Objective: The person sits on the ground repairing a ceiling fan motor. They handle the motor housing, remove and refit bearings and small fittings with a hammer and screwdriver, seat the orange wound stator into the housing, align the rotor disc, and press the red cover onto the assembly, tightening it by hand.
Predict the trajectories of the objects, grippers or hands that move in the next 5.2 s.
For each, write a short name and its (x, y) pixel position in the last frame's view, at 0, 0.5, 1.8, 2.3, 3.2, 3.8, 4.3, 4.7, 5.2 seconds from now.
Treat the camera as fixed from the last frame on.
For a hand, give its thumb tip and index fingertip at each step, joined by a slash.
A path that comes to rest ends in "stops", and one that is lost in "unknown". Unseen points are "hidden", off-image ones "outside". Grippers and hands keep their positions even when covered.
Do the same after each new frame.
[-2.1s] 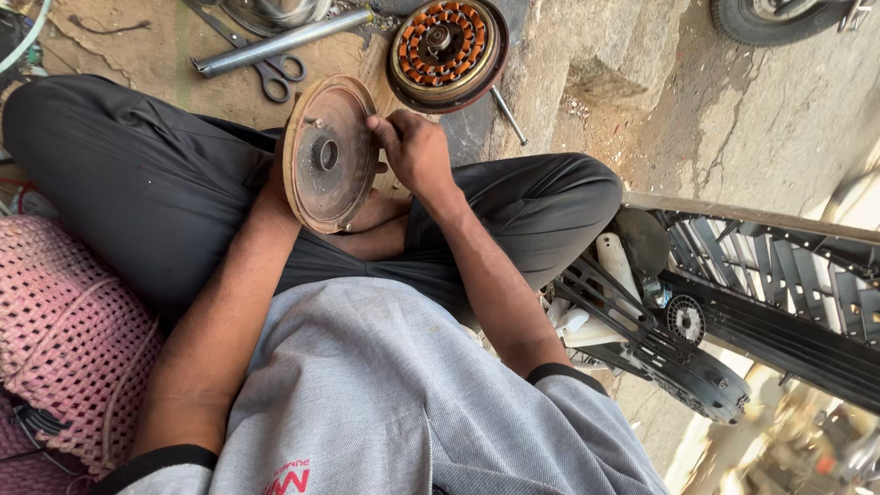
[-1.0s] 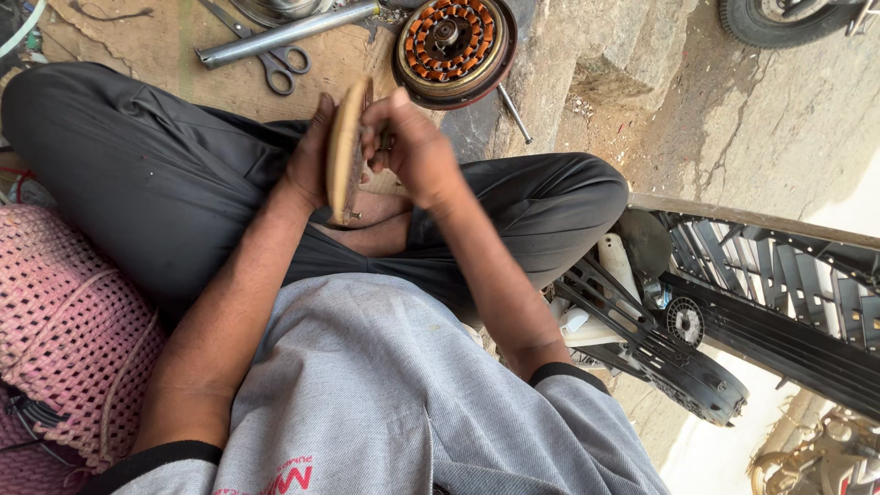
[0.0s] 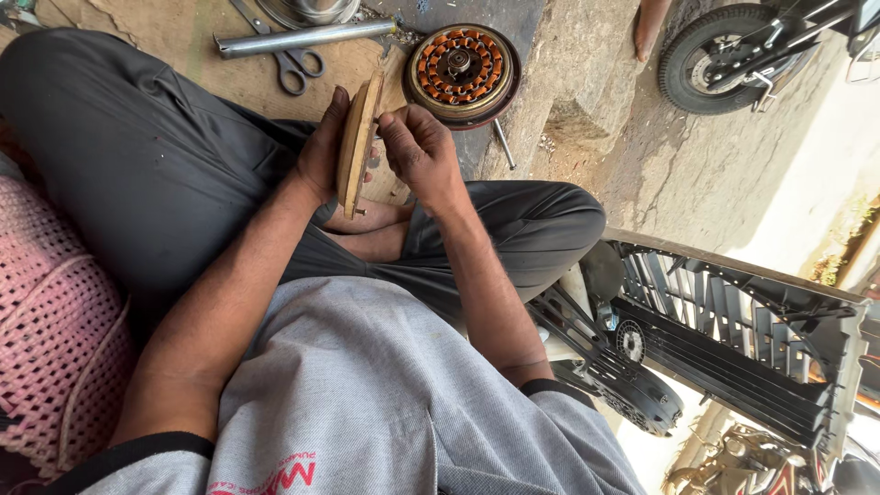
round tan metal motor cover plate: (357, 146) (358, 143) (330, 118) (328, 115) (309, 119) (293, 107) (281, 97) (289, 109) (309, 113)
red motor housing with orange wound stator: (462, 74) (462, 74) (462, 74) (462, 74) (462, 74) (462, 74) (462, 74) (460, 77) (464, 97)
small metal screw: (360, 212) (360, 209) (350, 187) (354, 188) hidden hidden hidden hidden hidden
left hand: (332, 86)/(382, 117) (333, 82)/(381, 119) (283, 69)/(363, 70) (284, 63)/(358, 65) (266, 62)/(338, 64) (255, 56)/(328, 59) (233, 54)/(307, 50) (253, 58)/(331, 67) (265, 37)/(340, 52)
right hand: (386, 118)/(384, 138) (384, 119)/(381, 137) (354, 184)/(366, 190) (358, 189)/(366, 188) (342, 189)/(345, 179) (329, 176)/(336, 170) (404, 128)/(424, 132) (498, 69)/(425, 45) (499, 72)/(453, 36)

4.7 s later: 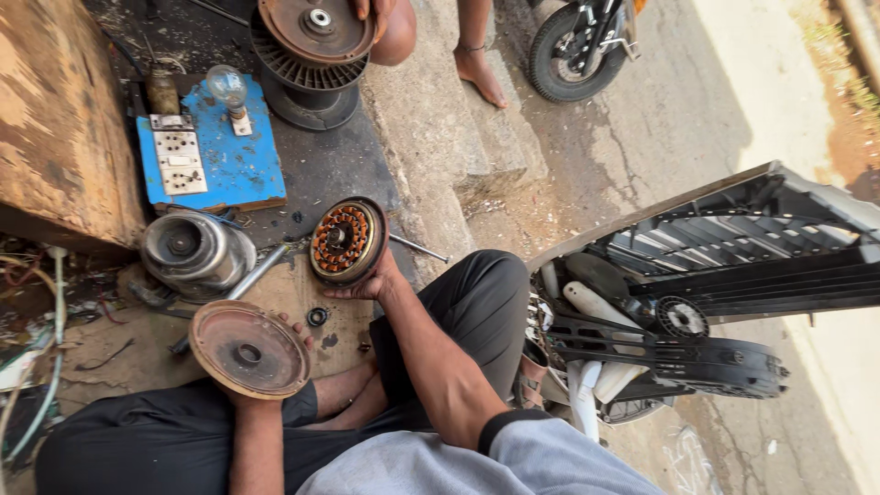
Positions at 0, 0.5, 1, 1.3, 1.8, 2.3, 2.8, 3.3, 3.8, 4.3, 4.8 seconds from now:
round tan metal motor cover plate: (249, 351) (262, 344) (315, 311) (309, 324) (285, 340) hidden hidden hidden hidden hidden hidden
red motor housing with orange wound stator: (348, 241) (348, 257) (344, 303) (335, 316) (326, 307) (353, 283) (348, 288) (355, 287) (346, 291) (340, 290) (340, 295)
left hand: (205, 337)/(261, 301) (200, 321)/(259, 289) (279, 280)/(303, 272) (279, 292)/(307, 286) (253, 298)/(298, 277) (311, 265)/(315, 277) (304, 260)/(302, 275) (311, 258)/(306, 272) (301, 269)/(295, 285) (297, 271)/(296, 260) (295, 284)/(296, 273)
right hand: (380, 209)/(321, 234) (374, 216)/(324, 222) (354, 279)/(333, 281) (344, 288)/(317, 293) (326, 294)/(336, 268) (393, 241)/(384, 253) (382, 243)/(383, 246) (389, 244)/(389, 244) (382, 249)/(380, 248) (380, 267)/(383, 266) (379, 272)/(379, 269)

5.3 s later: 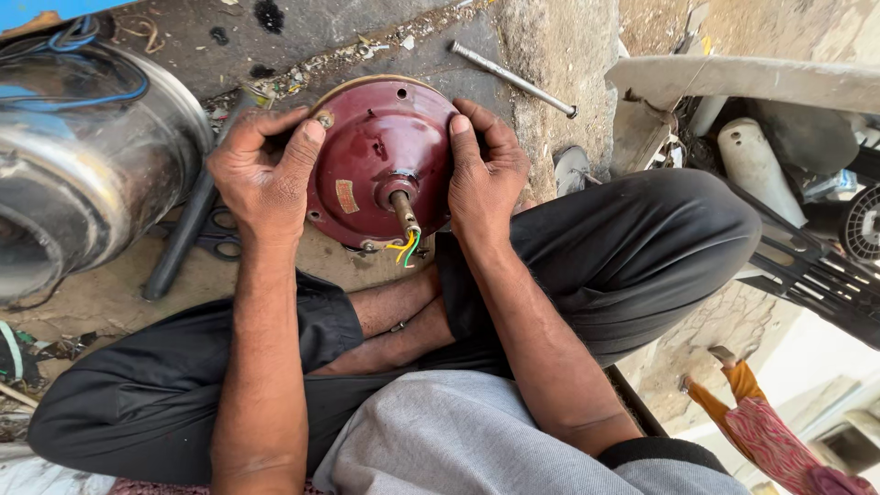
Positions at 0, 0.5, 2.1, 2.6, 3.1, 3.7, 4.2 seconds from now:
red motor housing with orange wound stator: (384, 164) (383, 170) (368, 120) (379, 133) (385, 145) (391, 157) (397, 170)
right hand: (460, 119)/(457, 103) (456, 129)/(455, 119) (420, 24)/(423, 8) (486, 19)/outside unknown

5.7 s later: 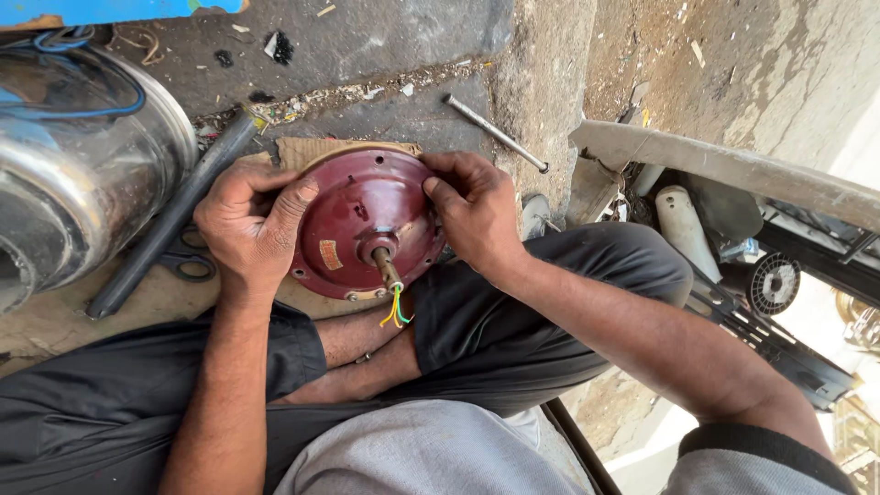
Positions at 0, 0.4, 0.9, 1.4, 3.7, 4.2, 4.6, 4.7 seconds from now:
red motor housing with orange wound stator: (366, 223) (363, 225) (368, 226) (368, 227) hidden (355, 179) (361, 172) (360, 169)
left hand: (310, 183)/(289, 176) (310, 187)/(294, 176) (300, 194)/(293, 171) (298, 192)/(296, 166) (347, 283)/(356, 278) (353, 330)/(355, 322) unknown
right hand: (431, 180)/(426, 164) (423, 185)/(410, 155) (419, 185)/(421, 160) (429, 191)/(428, 161) unknown

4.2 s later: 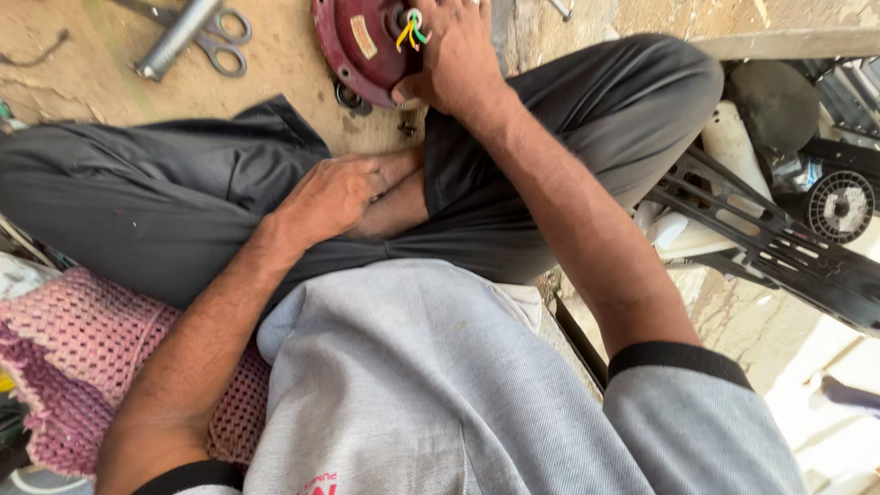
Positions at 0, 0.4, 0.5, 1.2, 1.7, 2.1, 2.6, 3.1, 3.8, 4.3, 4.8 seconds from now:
red motor housing with orange wound stator: (385, 36) (392, 22) (392, 20) (385, 22) (384, 26) (385, 24) hidden hidden (397, 18) (397, 13) (398, 11)
right hand: (398, 96)/outside (397, 103)/outside (396, 103)/outside (428, 43)/outside outside outside unknown

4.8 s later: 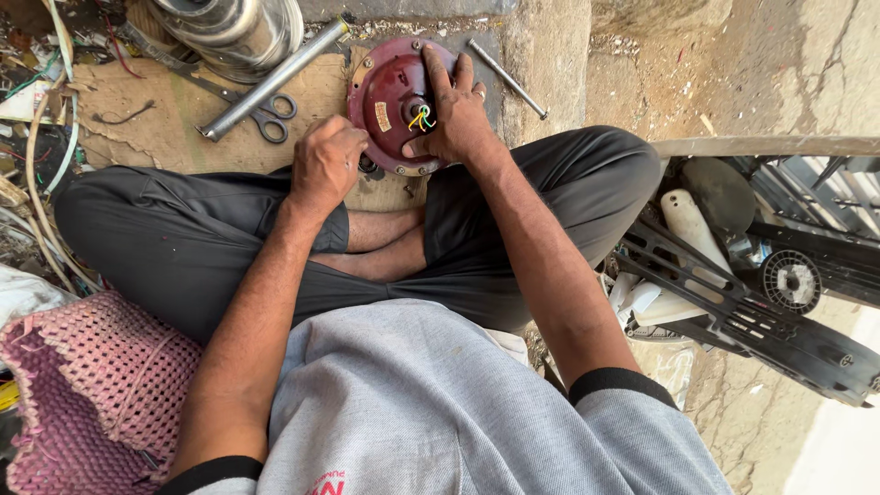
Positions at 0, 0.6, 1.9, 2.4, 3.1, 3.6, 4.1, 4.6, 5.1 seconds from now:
left hand: (365, 144)/(364, 136) (365, 145)/(362, 136) (368, 142)/(360, 133) (370, 137)/(366, 129) (368, 131)/(362, 127) (390, 178)/(388, 178) (406, 212)/(402, 205) (368, 151)/(359, 148) (374, 145)/(369, 143)
right hand: (405, 156)/(427, 39) (406, 157)/(429, 39) (409, 157)/(428, 42) (406, 153)/(430, 45) (404, 149)/(430, 71) (404, 134)/(466, 80) (392, 136)/(423, 59) (386, 143)/(423, 54) (383, 142)/(422, 45)

